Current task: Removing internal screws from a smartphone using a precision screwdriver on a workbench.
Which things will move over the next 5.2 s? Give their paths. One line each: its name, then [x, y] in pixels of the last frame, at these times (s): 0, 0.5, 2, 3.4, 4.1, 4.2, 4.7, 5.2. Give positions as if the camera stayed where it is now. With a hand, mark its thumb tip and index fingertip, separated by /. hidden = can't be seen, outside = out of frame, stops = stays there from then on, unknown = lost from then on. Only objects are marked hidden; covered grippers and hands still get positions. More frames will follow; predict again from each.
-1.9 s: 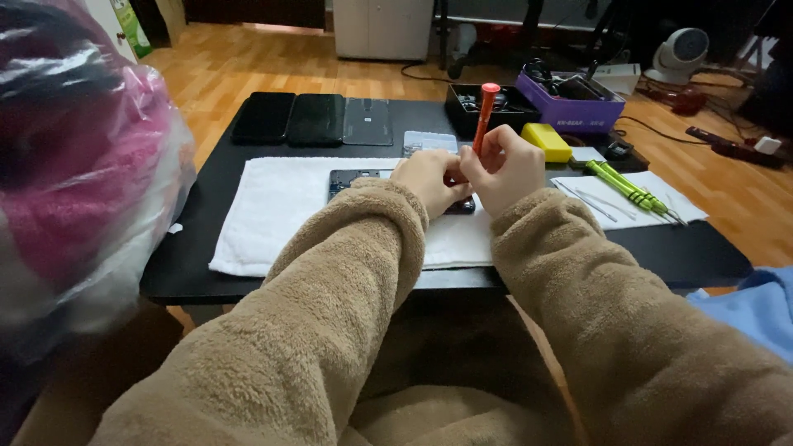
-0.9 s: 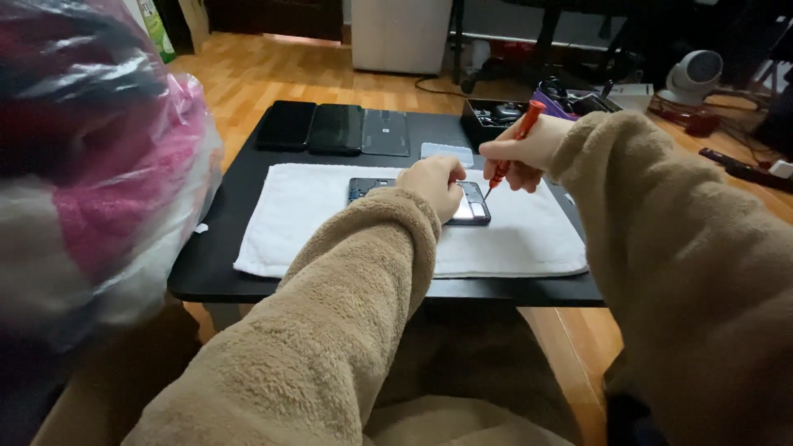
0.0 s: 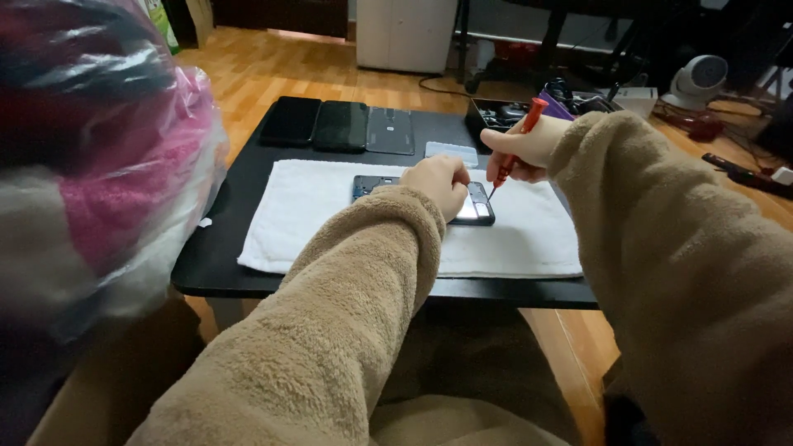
right hand: [479, 144]/[483, 172] [501, 174]/[513, 180] [503, 190]/[490, 180] [513, 193]/[488, 192] [493, 165]/[508, 174] [494, 172]/[510, 178] [511, 189]/[499, 192] [483, 151]/[490, 178]

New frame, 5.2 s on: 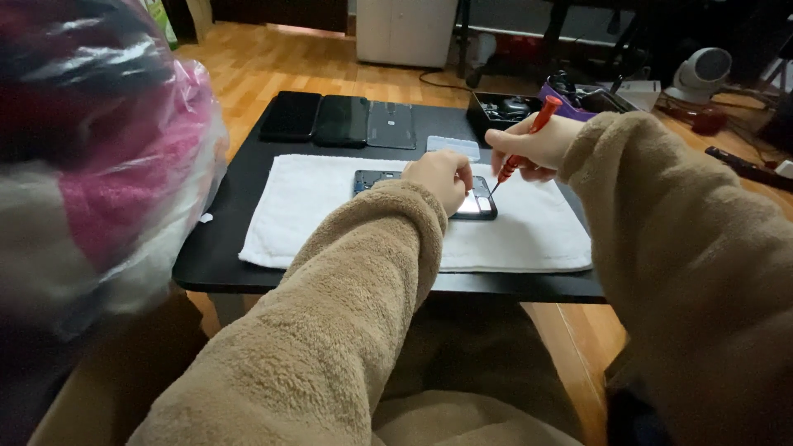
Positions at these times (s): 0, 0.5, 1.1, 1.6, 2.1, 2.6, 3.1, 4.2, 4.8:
red precision screwdriver: [524, 141] [531, 148] [524, 145] [526, 145] [523, 145] [519, 144] [522, 144] [543, 177] [541, 178]
left hand: [457, 180]/[466, 193] [459, 183]/[485, 195] [464, 188]/[493, 191] [459, 186]/[487, 185] [459, 187]/[489, 188] [457, 186]/[488, 188] [453, 185]/[488, 186] [496, 205]/[484, 206] [489, 198]/[472, 190]
right hand: [487, 143]/[494, 171] [503, 177]/[504, 175] [488, 147]/[491, 162] [499, 173]/[502, 172] [509, 177]/[492, 178] [484, 150]/[486, 159] [493, 172]/[492, 175] [510, 178]/[505, 168] [513, 177]/[504, 169]

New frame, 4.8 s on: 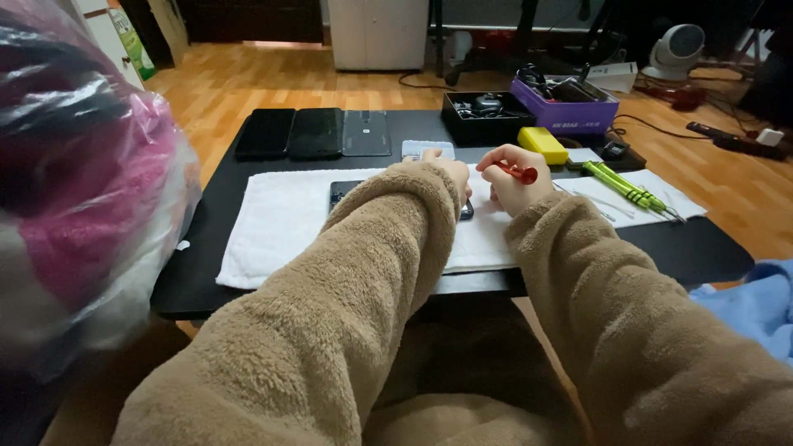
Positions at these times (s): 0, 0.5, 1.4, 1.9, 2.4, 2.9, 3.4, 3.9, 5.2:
red precision screwdriver: [514, 171] [511, 172] [510, 171] [509, 170] [507, 166] [500, 170] [500, 174] [510, 166] [501, 144]
left hand: [466, 195]/[450, 188] [460, 193]/[451, 180] [468, 192]/[459, 188] [463, 182]/[455, 178] [416, 157]/[412, 148] [407, 162]/[401, 155] [414, 159]/[406, 150] [405, 163]/[409, 160] [436, 172]/[434, 177]
right hand: [487, 173]/[478, 165] [486, 174]/[476, 165] [487, 176]/[476, 169] [483, 176]/[473, 167] [484, 171]/[474, 163] [479, 173]/[467, 164] [479, 176]/[467, 166] [477, 163]/[469, 154] [475, 141]/[472, 164]

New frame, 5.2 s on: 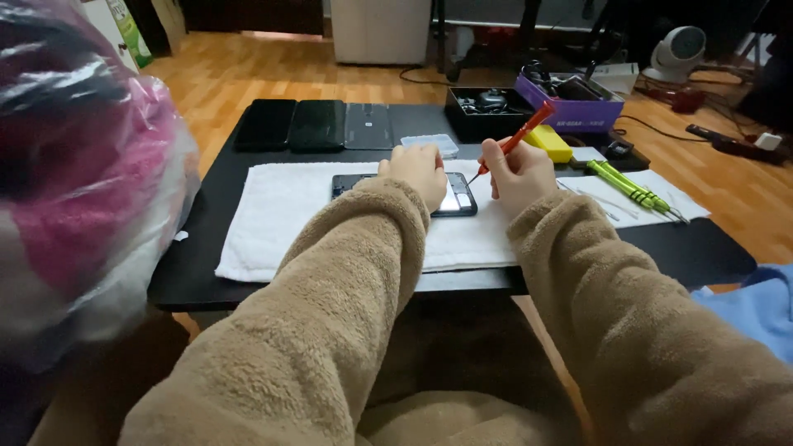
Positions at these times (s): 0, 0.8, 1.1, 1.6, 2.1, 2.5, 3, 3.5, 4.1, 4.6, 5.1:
red precision screwdriver: [511, 141] [487, 126] [481, 126] [476, 122] [495, 130] [487, 127] [495, 129] [497, 132] [494, 133] [496, 131] [498, 138]
right hand: [484, 137]/[479, 161] [460, 140]/[463, 149] [464, 139]/[462, 132] [468, 139]/[465, 124] [475, 137]/[468, 154] [461, 144]/[465, 162] [475, 162]/[465, 167] [470, 156]/[476, 158] [472, 159]/[465, 161] [471, 154]/[475, 160] [484, 173]/[469, 174]

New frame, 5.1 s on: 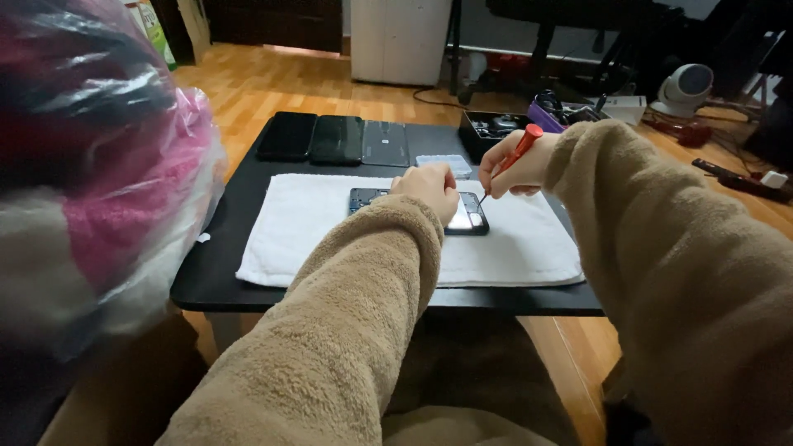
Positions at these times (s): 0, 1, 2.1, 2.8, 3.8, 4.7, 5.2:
left hand: [449, 194]/[450, 197] [448, 193]/[450, 197] [448, 192]/[449, 196] [449, 194]/[450, 198] [456, 206]/[480, 203] [458, 206]/[483, 206] [459, 201]/[487, 202]
right hand: [495, 192]/[481, 192] [478, 179]/[486, 180] [481, 168]/[491, 177] [499, 190]/[488, 189] [489, 183]/[493, 185] [497, 192]/[480, 190] [489, 176]/[487, 177]

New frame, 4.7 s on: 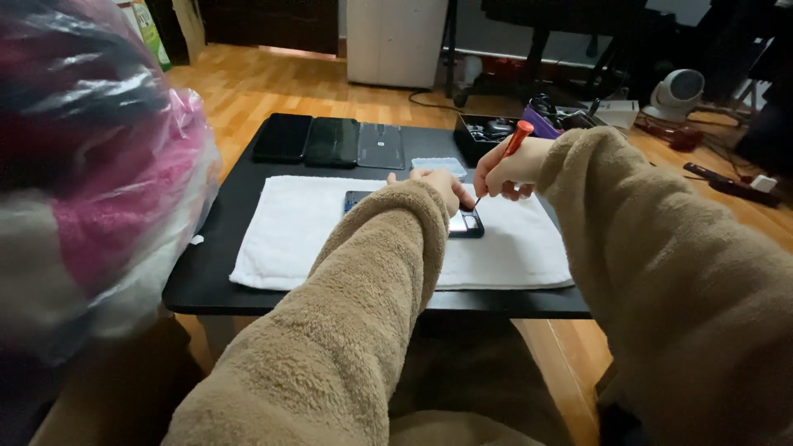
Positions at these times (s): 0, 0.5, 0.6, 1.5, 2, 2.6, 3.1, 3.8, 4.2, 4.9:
right hand: [491, 194]/[474, 192] [483, 178]/[481, 179] [488, 181]/[497, 190] [475, 181]/[474, 186] [481, 181]/[489, 181] [480, 190]/[477, 188] [484, 196]/[470, 197] [482, 192]/[472, 201] [480, 185]/[484, 194] [493, 201]/[479, 198]

